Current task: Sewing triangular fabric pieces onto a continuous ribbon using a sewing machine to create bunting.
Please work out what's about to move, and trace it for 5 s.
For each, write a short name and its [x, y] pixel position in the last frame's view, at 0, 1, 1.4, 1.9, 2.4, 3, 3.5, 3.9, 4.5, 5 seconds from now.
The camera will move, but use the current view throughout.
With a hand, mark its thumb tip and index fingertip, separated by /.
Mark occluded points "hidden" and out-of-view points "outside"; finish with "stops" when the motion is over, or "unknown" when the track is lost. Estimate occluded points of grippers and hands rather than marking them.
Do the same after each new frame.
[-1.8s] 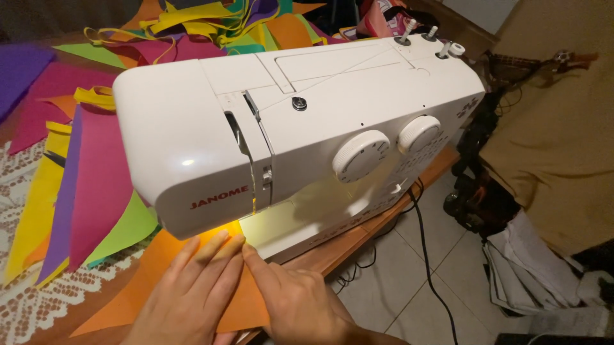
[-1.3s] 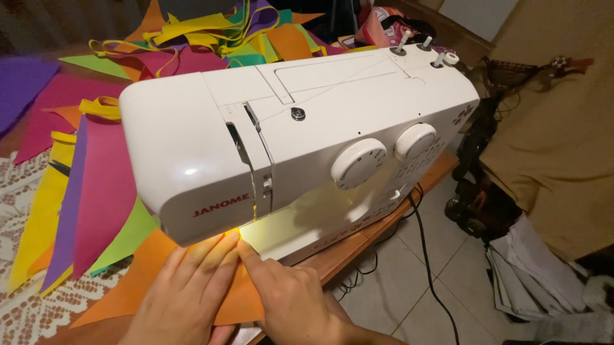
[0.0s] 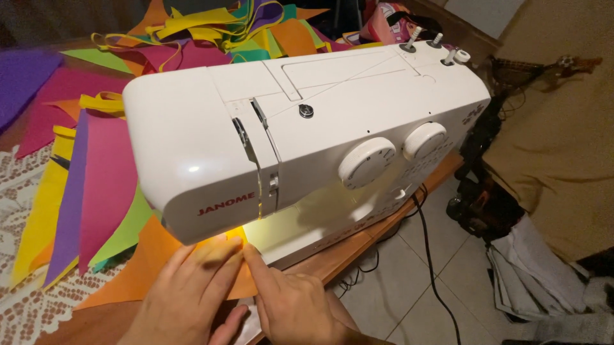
orange fabric triangle: [153, 268] [139, 273] [142, 270] [177, 274] [160, 262] [160, 259] [155, 255] [149, 252] stops
yellow ribbon: [242, 236] [256, 255] [256, 253] [243, 243] [260, 260] [243, 236] [240, 233] [240, 236] stops
left hand: [246, 301]/[242, 249] [229, 259]/[237, 230] [232, 250]/[233, 230] [192, 309]/[200, 291] [248, 308]/[239, 261] [248, 307]/[246, 258] [246, 298]/[241, 247] [240, 295]/[236, 247] [247, 303]/[241, 250] [247, 304]/[242, 251]
right hand: [265, 290]/[253, 247] [263, 276]/[257, 241] [262, 277]/[255, 245] [260, 279]/[249, 248] [264, 283]/[259, 243] [265, 289]/[252, 250] [258, 283]/[245, 242] [254, 274]/[248, 251] [260, 283]/[251, 248] [267, 282]/[250, 252]

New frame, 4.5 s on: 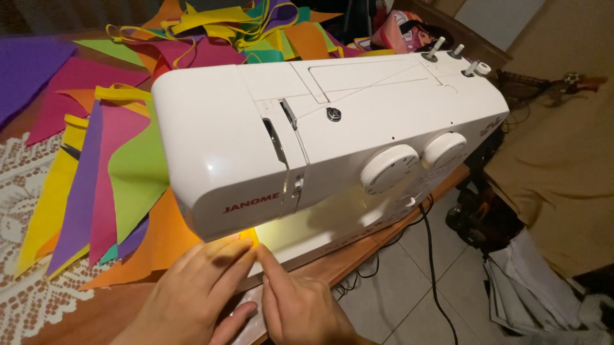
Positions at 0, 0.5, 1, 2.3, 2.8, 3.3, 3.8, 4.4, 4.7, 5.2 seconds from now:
orange fabric triangle: [163, 244] [163, 242] [162, 234] [157, 217] [155, 219] [153, 219] [149, 216] [144, 215] [143, 222] [147, 220]
yellow ribbon: [253, 238] [255, 239] [251, 236] [253, 236] [258, 251] [258, 250] [257, 242] [256, 229] [268, 261] [261, 291]
left hand: [256, 303]/[254, 249] [256, 304]/[254, 251] [252, 297]/[250, 248] [248, 283]/[235, 235] [254, 293]/[255, 233] [253, 290]/[254, 231] [258, 296]/[258, 231] [255, 292]/[255, 228] [255, 290]/[255, 226] [246, 296]/[258, 229]
right hand: [271, 283]/[263, 247] [277, 283]/[262, 252] [270, 281]/[257, 242] [262, 274]/[259, 238] [269, 290]/[268, 257] [269, 286]/[264, 260] [272, 280]/[262, 249] [267, 275]/[255, 238] [274, 291]/[277, 255] outside

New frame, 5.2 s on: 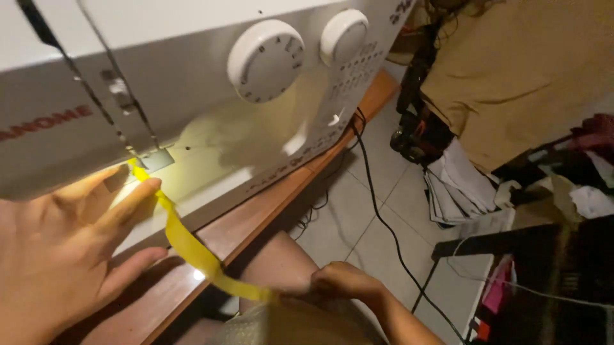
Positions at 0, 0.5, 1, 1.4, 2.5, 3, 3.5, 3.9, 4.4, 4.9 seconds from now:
yellow ribbon: [192, 249] [190, 234] [159, 212] [153, 213] [159, 200] [147, 201] [136, 197] [159, 208] [192, 222] [180, 232]
left hand: [162, 259]/[158, 184] [164, 246]/[162, 196] [152, 249]/[148, 200] [157, 251]/[151, 200] [165, 246]/[146, 182] [161, 249]/[138, 185] outside outside [69, 225]/[44, 193] [134, 251]/[127, 224]
right hand: [316, 294]/[327, 291] [263, 249]/[254, 245] [158, 231]/[180, 234] [178, 245]/[169, 218] [191, 229]/[169, 207] [171, 230]/[154, 203] [167, 234]/[150, 211] [184, 243]/[183, 219] [230, 276]/[227, 277] [205, 265]/[216, 246]

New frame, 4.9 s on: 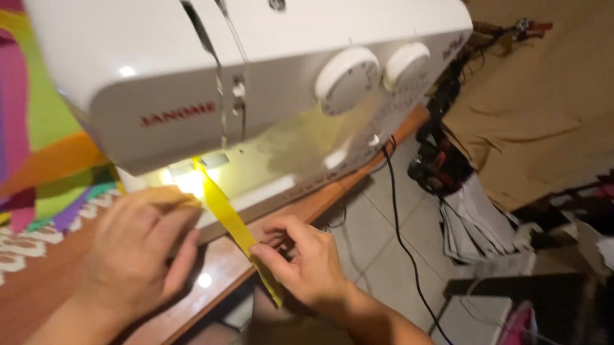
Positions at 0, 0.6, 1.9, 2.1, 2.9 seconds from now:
yellow ribbon: [230, 220] [213, 191] [208, 176] [205, 173] [202, 173]
left hand: [193, 231]/[192, 206] [202, 228]/[191, 189] [225, 249]/[218, 186] [222, 241]/[214, 179] [132, 183]/[135, 180]
right hand: [249, 254]/[259, 238] [230, 220]/[231, 196] [246, 226]/[225, 195] [237, 217]/[221, 190] [214, 211]/[208, 189]

